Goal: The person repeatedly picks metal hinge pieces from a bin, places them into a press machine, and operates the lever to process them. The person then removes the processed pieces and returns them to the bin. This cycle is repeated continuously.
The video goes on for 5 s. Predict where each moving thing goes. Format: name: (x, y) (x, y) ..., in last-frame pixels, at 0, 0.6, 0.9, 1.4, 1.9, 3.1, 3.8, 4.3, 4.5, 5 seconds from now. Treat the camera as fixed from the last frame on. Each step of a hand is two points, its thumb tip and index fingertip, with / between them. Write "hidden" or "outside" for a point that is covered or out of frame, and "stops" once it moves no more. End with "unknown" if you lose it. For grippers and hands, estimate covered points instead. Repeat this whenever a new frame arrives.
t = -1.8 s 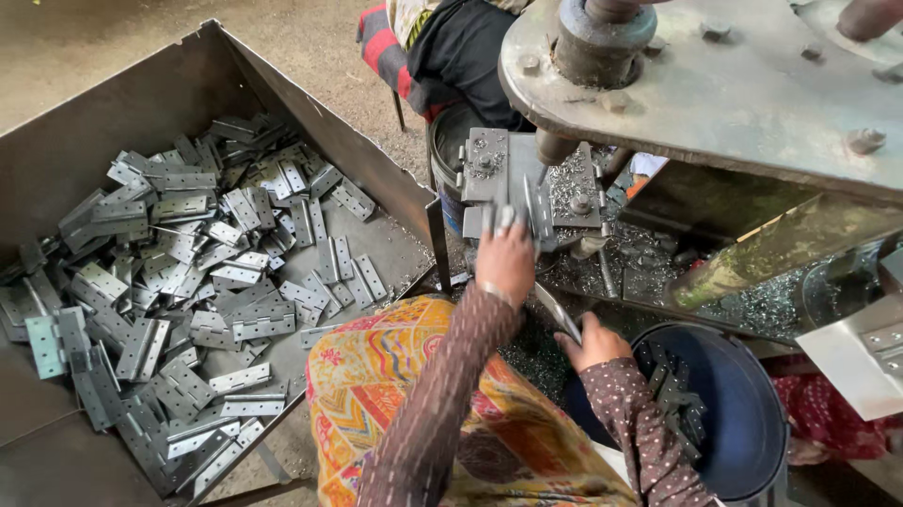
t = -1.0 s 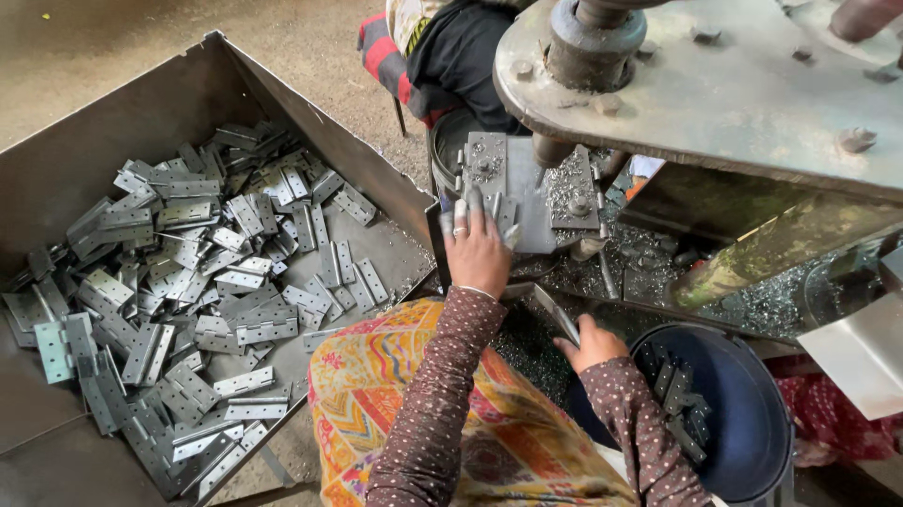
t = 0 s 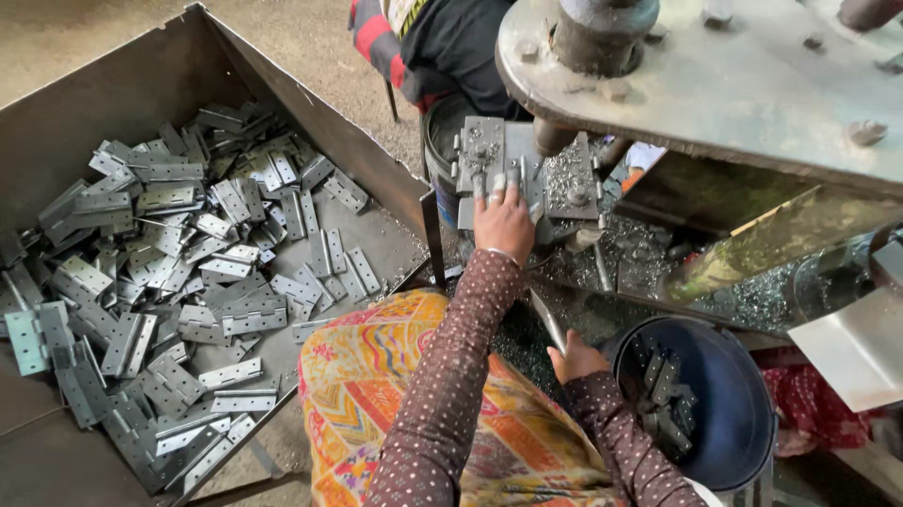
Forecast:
metal press lever: (546, 318) (547, 315) (549, 310) (550, 322) (572, 297) (557, 289) (546, 320) (545, 316) (551, 302) (549, 298)
steel hinge leaf: (522, 180) (528, 173) (523, 157) (530, 147) (524, 133) (524, 133) (524, 133) (524, 133) (524, 133) hidden
steel hinge leaf: hidden hidden hidden hidden hidden (494, 197) (523, 191) (528, 173) (526, 164) (524, 141)
left hand: (524, 200)/(519, 187) (526, 208)/(519, 194) (527, 197)/(520, 186) (536, 190)/(532, 187) (323, 248)/(327, 245) (510, 235)/(508, 213) (522, 223)/(516, 199) (524, 208)/(519, 196) (524, 203)/(521, 194) (522, 195)/(520, 192)
right hand: (552, 342)/(575, 324) (547, 342)/(566, 335) (550, 342)/(568, 340) (554, 341)/(575, 341) (577, 338)/(592, 337) (559, 325)/(586, 323) (549, 348)/(567, 346) (548, 342)/(567, 335) (552, 342)/(574, 342) (551, 343)/(576, 341)

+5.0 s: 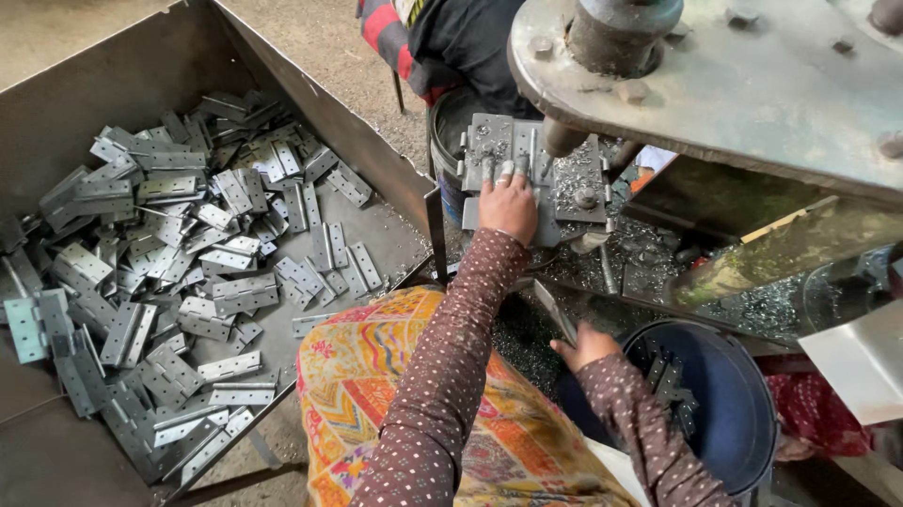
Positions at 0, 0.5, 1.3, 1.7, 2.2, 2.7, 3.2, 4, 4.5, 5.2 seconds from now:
metal press lever: (553, 310) (557, 313) (556, 307) (560, 312) (553, 323) (554, 326) (557, 318) (592, 311) (594, 307) (577, 308)
steel hinge leaf: (532, 152) (531, 207) (500, 213) (536, 199) (531, 194) (533, 191) (531, 166) (536, 156) stops
left hand: (529, 207)/(526, 204) (530, 260)/(529, 247) (520, 230)/(485, 214) (544, 225)/(530, 201) (530, 226)/(525, 207) (532, 219)/(527, 206) (527, 217)/(525, 210) (280, 266)/(278, 265) (260, 306)/(255, 284) (297, 303)/(304, 289)
right hand: (554, 355)/(579, 354) (557, 340)/(591, 320) (556, 338)/(588, 325) (562, 340)/(593, 331) (553, 350)/(571, 351) (555, 354)/(580, 354) (559, 354)/(583, 351) (590, 354)/(610, 356) (597, 350)/(620, 352) (581, 346)/(607, 342)

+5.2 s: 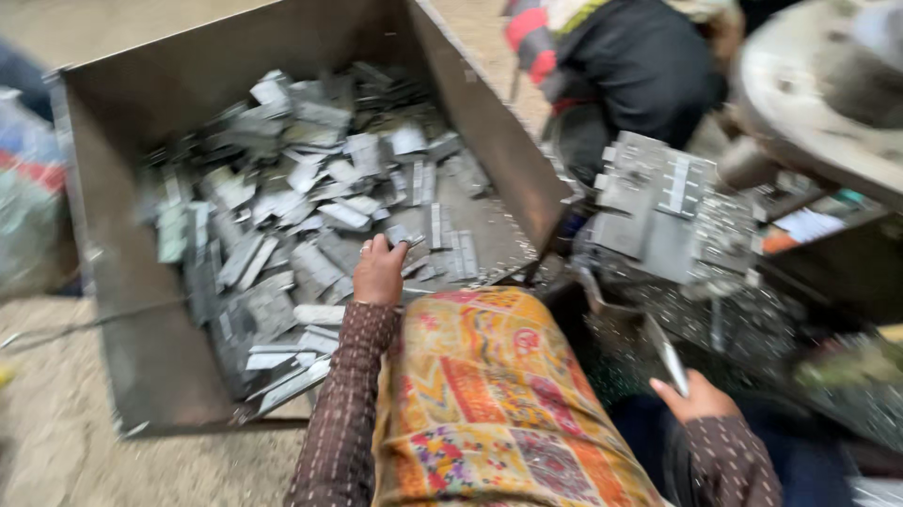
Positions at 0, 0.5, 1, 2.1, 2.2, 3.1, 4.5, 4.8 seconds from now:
metal press lever: (659, 342) (645, 348) (627, 358) (630, 350) (635, 358) (643, 341) (629, 351) (625, 356)
steel hinge leaf: (397, 239) (655, 250) (658, 216) (673, 189) (668, 196) (661, 270) (660, 219) (660, 208)
left hand: (395, 260)/(405, 249) (660, 288)/(656, 258) (657, 253)/(648, 232) (657, 233)/(653, 225) (657, 234)/(652, 226) (672, 282)/(675, 274) (653, 255)/(648, 242) (660, 234)/(658, 213)
right hand: (656, 381)/(680, 385) (637, 375)/(666, 382) (618, 379)/(635, 385) (622, 377)/(641, 377) (626, 378)/(649, 379) (637, 371)/(663, 375) (623, 380)/(642, 382) (624, 380)/(645, 378)

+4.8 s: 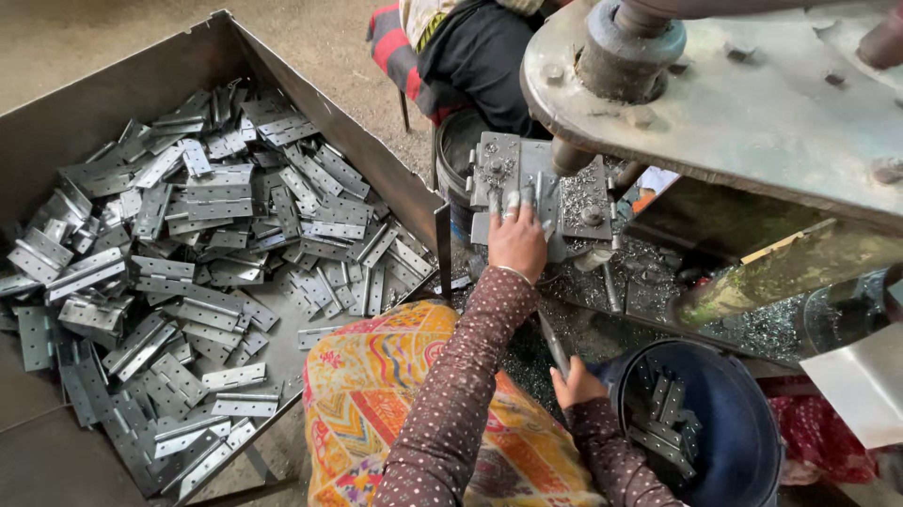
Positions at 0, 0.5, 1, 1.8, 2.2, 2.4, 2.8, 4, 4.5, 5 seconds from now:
metal press lever: (552, 339) (551, 341) (565, 340) (577, 315) (571, 320) (566, 319) (570, 318) (546, 311) (546, 309) (556, 321)
steel hinge leaf: (538, 196) (537, 184) (553, 176) (548, 169) (548, 169) (548, 169) (548, 169) hidden hidden hidden
steel hinge leaf: hidden hidden hidden (366, 244) (519, 217) (529, 223) (551, 219) hidden hidden (545, 210)
left hand: (538, 221)/(532, 202) (545, 220)/(530, 214) (548, 229)/(544, 230) (379, 244)/(380, 237) (507, 254)/(506, 223) (528, 252)/(510, 220) (549, 252)/(544, 234) (525, 224)/(521, 222) (530, 215)/(523, 213) (540, 252)/(533, 238)
right hand: (555, 363)/(575, 355) (551, 366)/(577, 353) (556, 373)/(576, 372) (580, 354)/(605, 353) (569, 354)/(597, 354) (566, 356)/(594, 354) (567, 355)/(596, 351) (556, 355)/(567, 356) (557, 362)/(567, 358) (560, 358)/(584, 355)

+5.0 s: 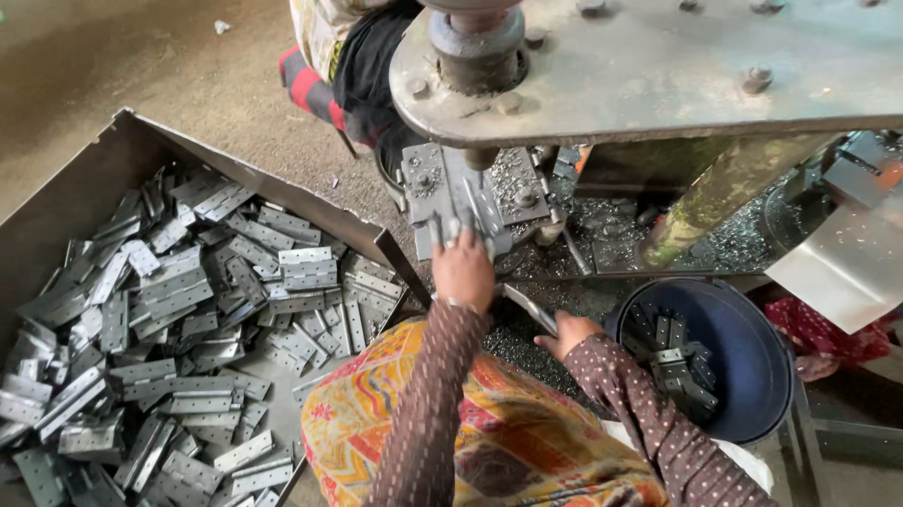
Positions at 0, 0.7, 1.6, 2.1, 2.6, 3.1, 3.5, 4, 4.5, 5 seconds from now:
metal press lever: (529, 307) (537, 305) (546, 314) (544, 306) (545, 318) (561, 302) (577, 318) (570, 309) stops
steel hinge leaf: (480, 208) (494, 225) (485, 205) (479, 182) (474, 174) (466, 166) stops
left hand: (487, 249)/(478, 237) (481, 225)/(469, 204) (487, 232)/(482, 213) (488, 215)/(483, 211) (483, 219)/(480, 215) (353, 240)/(337, 223) (339, 298)/(330, 263) (313, 327)/(303, 304) (331, 321)/(312, 310) (337, 322)/(330, 290)
right hand: (541, 342)/(565, 332) (546, 335)/(570, 322) (557, 351)/(579, 337) (556, 349)/(580, 339) (559, 348)/(577, 337) (576, 344)/(598, 340) (585, 355)/(607, 352) (580, 349)/(600, 342) stops

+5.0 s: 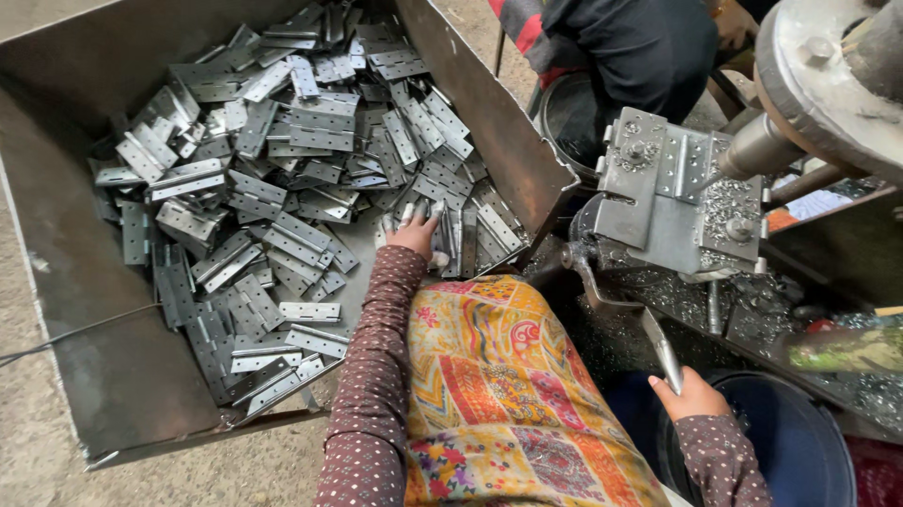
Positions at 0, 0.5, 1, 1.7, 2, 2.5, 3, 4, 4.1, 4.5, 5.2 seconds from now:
metal press lever: (657, 341) (659, 331) (651, 327) (635, 323) (629, 337) (628, 338) (625, 336) (633, 330) (639, 312) (661, 326) (639, 328)
steel hinge leaf: (430, 230) (431, 260) (669, 228) (661, 196) (675, 197) (672, 187) (666, 162) (667, 172) (669, 208) (693, 233) (664, 204)
left hand: (427, 245)/(434, 211) (425, 260)/(431, 253) (667, 268)/(682, 246) (651, 237)/(646, 223) (656, 236)/(652, 218) (659, 225)/(649, 211) (654, 221)/(646, 209) (658, 218)/(643, 217) (672, 254)/(656, 240) (680, 253)/(676, 236) (674, 236)/(653, 210)
right hand: (654, 379)/(673, 386) (655, 368)/(682, 377) (642, 362)/(674, 366) (632, 360)/(657, 362) (624, 364)/(644, 360) (619, 369)/(641, 365) (626, 363)/(649, 359) (634, 360)/(654, 362) (658, 341)/(680, 343) (684, 335)/(711, 329) (632, 363)/(658, 357)

